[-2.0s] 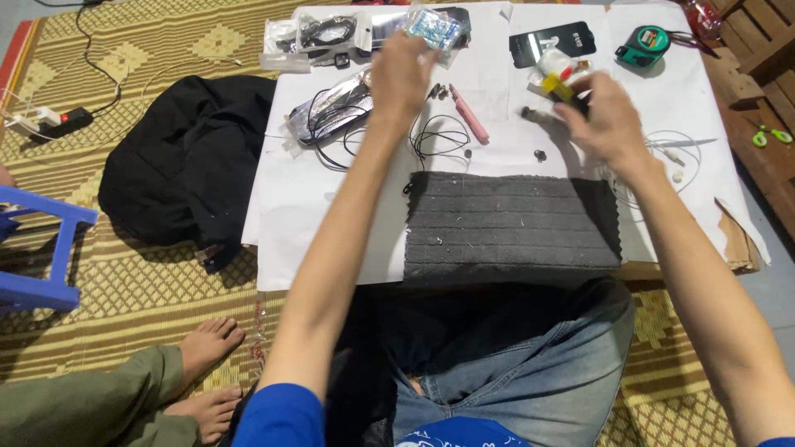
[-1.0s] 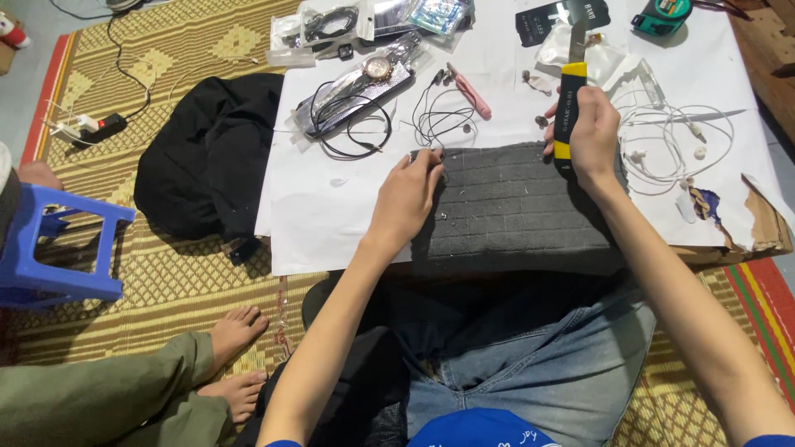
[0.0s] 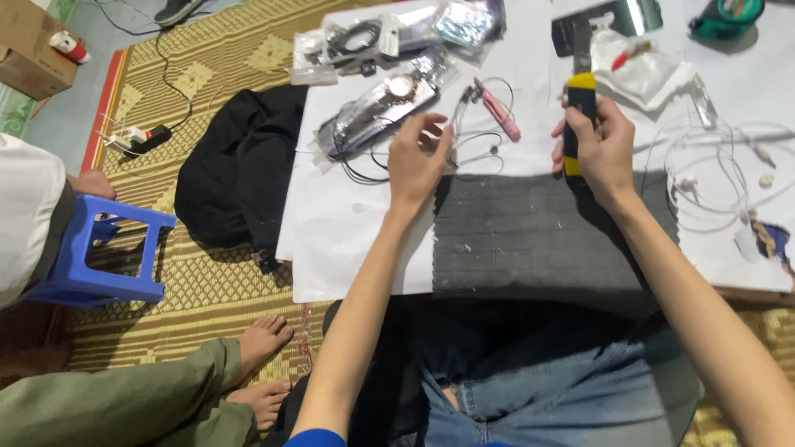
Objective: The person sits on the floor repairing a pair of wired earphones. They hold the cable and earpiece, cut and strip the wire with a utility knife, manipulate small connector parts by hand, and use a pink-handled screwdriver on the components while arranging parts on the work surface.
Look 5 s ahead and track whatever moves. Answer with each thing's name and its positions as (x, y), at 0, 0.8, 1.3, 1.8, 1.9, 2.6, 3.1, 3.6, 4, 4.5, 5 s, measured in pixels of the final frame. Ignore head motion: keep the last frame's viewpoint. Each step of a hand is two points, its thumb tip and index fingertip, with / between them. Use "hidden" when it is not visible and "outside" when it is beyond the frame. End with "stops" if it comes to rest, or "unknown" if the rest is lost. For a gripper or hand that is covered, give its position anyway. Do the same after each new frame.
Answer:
yellow and black utility knife: (580, 109) (567, 109) (564, 110) (565, 111) (565, 110) (576, 110) (573, 114) (576, 115) (571, 114) stops
pink-handled screwdriver: (498, 110) (498, 110) (498, 110) (498, 110) (498, 110) (500, 105) (482, 87) (494, 112) (490, 111) (483, 107) (495, 119)
black wired earphones: (476, 129) (458, 128) (479, 128) (479, 130) (480, 129) (491, 91) (481, 98) (471, 104) (463, 105) (457, 101) (463, 105)
left hand: (452, 128)/(446, 119) (434, 82)/(390, 9) (473, 131)/(473, 127) (473, 132)/(472, 132) (473, 132)/(471, 132) (509, 119)/(509, 100) (459, 101)/(460, 90) (472, 127)/(477, 108) (468, 129)/(473, 112) (475, 120)/(473, 110) (485, 132)/(480, 124)
right hand: (572, 101)/(567, 104) (562, 112)/(563, 104) (560, 118)/(562, 110) (559, 118)/(561, 109) (559, 118)/(562, 110) (567, 118)/(568, 108) (565, 123)/(566, 109) (569, 122)/(572, 114) (563, 122)/(563, 112) stops

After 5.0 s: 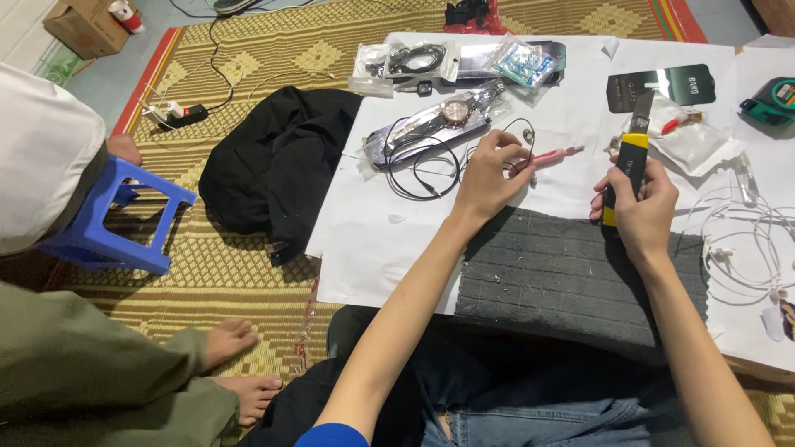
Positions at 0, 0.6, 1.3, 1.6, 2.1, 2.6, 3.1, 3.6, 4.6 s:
yellow and black utility knife: (630, 164) (629, 162) (666, 142) (659, 170) (794, 139) (761, 148) (782, 174) stops
pink-handled screwdriver: (547, 158) (545, 162) (547, 147) (546, 174) (538, 170) (538, 170) (538, 170) (544, 143) (556, 124)
black wired earphones: (517, 139) (523, 147) (465, 175) (467, 171) (471, 167) (471, 167) (471, 167) (528, 155) (526, 161)
left hand: (533, 169)/(529, 160) (551, 158)/(528, 161) (556, 147)/(545, 148) (562, 139)/(547, 140) (568, 172)/(552, 167) (559, 148)/(550, 137) (557, 154)/(546, 146) (565, 148)/(549, 152) (558, 124)/(558, 117)
right hand: (613, 170)/(614, 160) (611, 169)/(612, 161) (663, 152)/(656, 137) (642, 176)/(670, 163) (766, 145)/outside (733, 143)/(743, 139) (604, 195)/(612, 178) (605, 198)/(612, 191) (562, 134)/(562, 136)

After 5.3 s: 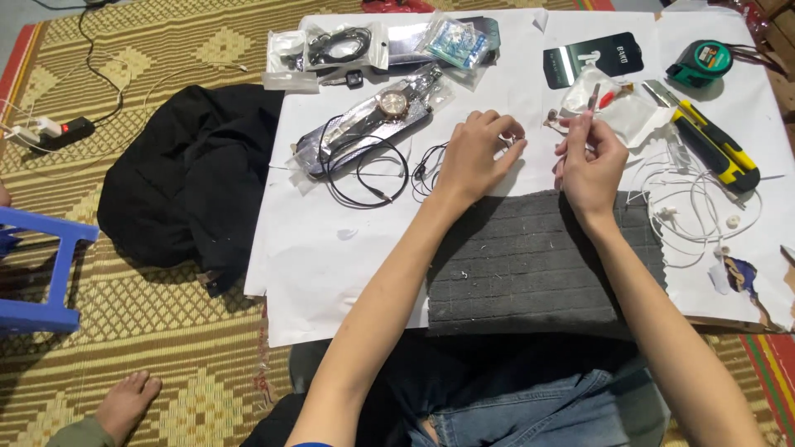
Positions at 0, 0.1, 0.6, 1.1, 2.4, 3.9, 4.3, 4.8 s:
pink-handled screwdriver: (586, 120) (591, 118) (593, 121) (616, 179) (600, 143) (543, 177) stops
black wired earphones: (430, 169) (475, 151) (475, 151) (475, 151) (475, 151) (475, 151) (482, 154) (481, 154)
left hand: (523, 144)/(519, 138) (524, 136)/(517, 130) (472, 212)/(467, 131) (447, 206)/(437, 201) (469, 177)/(470, 169) (482, 96)/(474, 89) (481, 118)/(474, 116) (478, 118)/(474, 115)
right hand: (585, 111)/(563, 125) (588, 112)/(564, 125) (586, 115)/(567, 125) (614, 226)/(626, 213) (597, 151)/(592, 167) (533, 126)/(538, 131) (575, 112)/(574, 117) unknown

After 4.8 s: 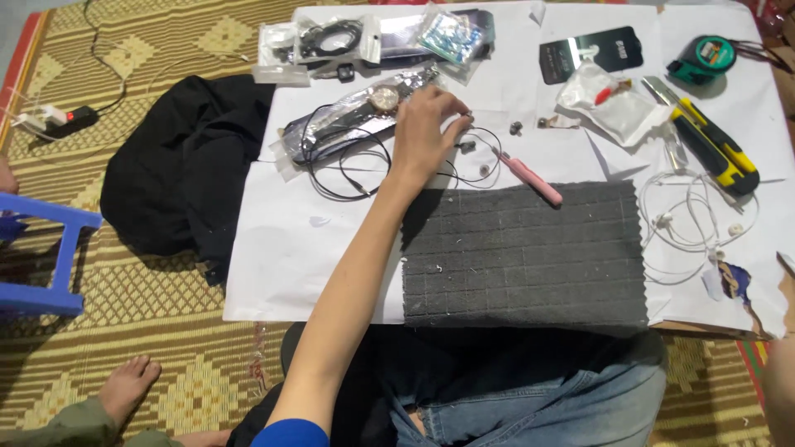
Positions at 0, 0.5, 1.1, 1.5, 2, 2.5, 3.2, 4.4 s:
pink-handled screwdriver: (532, 179) (532, 179) (510, 172) (499, 124) (500, 132) (499, 133) (498, 123) (497, 116)
left hand: (466, 121)/(462, 117) (465, 122)/(463, 117) (467, 113)/(468, 101) (457, 108)/(467, 91) (458, 107)/(466, 91) (458, 111)/(467, 99) (463, 117)/(469, 108) (459, 108)/(464, 100)

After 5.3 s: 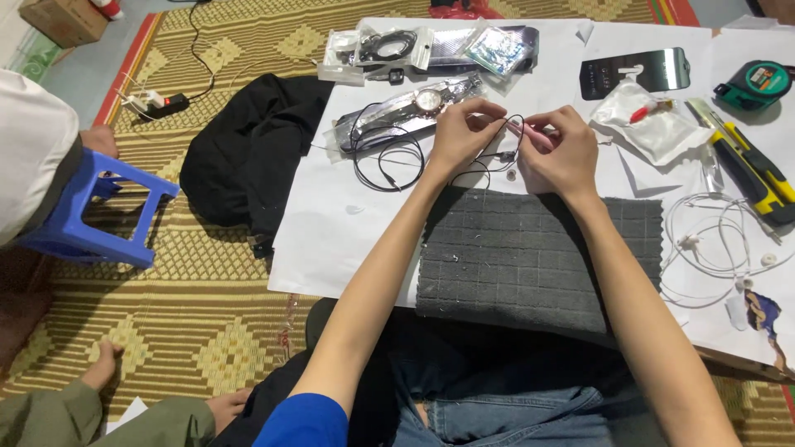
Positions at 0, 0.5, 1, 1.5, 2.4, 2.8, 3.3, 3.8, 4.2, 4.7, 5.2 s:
yellow and black utility knife: (747, 164) (747, 164) (747, 164) (747, 164) (747, 164) (747, 164) (747, 164) (747, 164) (747, 164) (747, 164) (740, 141)
pink-handled screwdriver: (533, 134) (534, 135) (540, 130) (541, 118) (521, 154) (521, 154) (521, 154) (516, 158) (537, 144) (571, 129) (540, 152)
small dark earbud piece: hidden hidden hidden hidden (538, 129) (534, 120) (525, 124) (516, 127) stops
left hand: (505, 125)/(507, 111) (502, 124)/(504, 114) (505, 114)/(503, 108) (495, 106)/(498, 102) (498, 106)/(495, 100) (499, 105)/(497, 100) (498, 101)/(499, 100) (506, 113)/(503, 102) (507, 112)/(505, 102) (513, 112)/(509, 105) (506, 124)/(510, 115)
right hand: (522, 138)/(527, 123) (524, 139)/(524, 123) (525, 131)/(531, 115) (530, 119)/(534, 111) (550, 129)/(551, 122) (537, 137)/(537, 122) (531, 122)/(528, 115) (518, 159)/(535, 152) (534, 158)/(550, 148) (564, 141)/(575, 125) (721, 146)/(757, 137)

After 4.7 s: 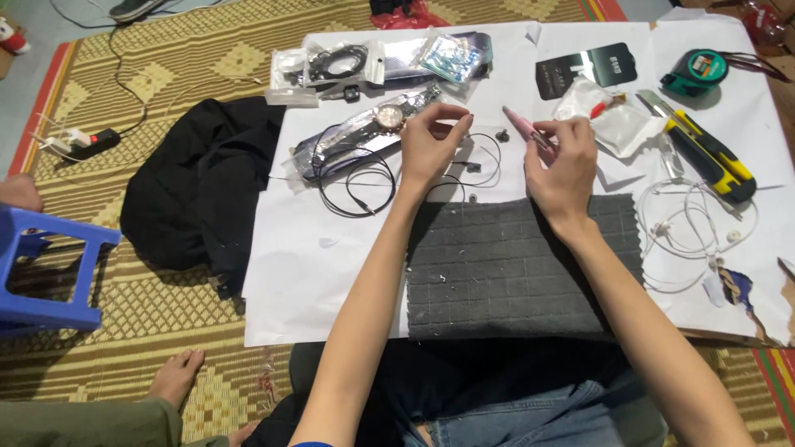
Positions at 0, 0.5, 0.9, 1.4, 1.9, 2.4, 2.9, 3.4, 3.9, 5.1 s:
yellow and black utility knife: (703, 149) (684, 130) (666, 103) (563, 134) (576, 132) (578, 131) (673, 131) (677, 144) stops
pink-handled screwdriver: (530, 132) (504, 157) (504, 157) (504, 157) (504, 157) (504, 157) (504, 157) (507, 147) (517, 138) hidden
small dark earbud piece: (502, 135) (502, 135) (502, 135) (502, 135) (502, 135) (502, 135) (502, 135) (502, 135) (502, 135) (497, 112)
left hand: (473, 119)/(468, 112) (468, 131)/(470, 122) (468, 124)/(469, 120) (471, 137)/(470, 127) (467, 139)/(470, 127) (467, 139)/(470, 129) (463, 136)/(467, 127) (453, 118)/(458, 112) (458, 133)/(465, 120) (474, 115)/(480, 106)
right hand: (525, 144)/(533, 127) (666, 135)/(696, 124) (657, 108)/(669, 103) (552, 141)/(575, 125) (566, 134)/(586, 122) (560, 141)/(585, 117) (650, 135)/(683, 115) (497, 150)/(512, 147) (508, 137)/(518, 129) (488, 129)/(494, 110)

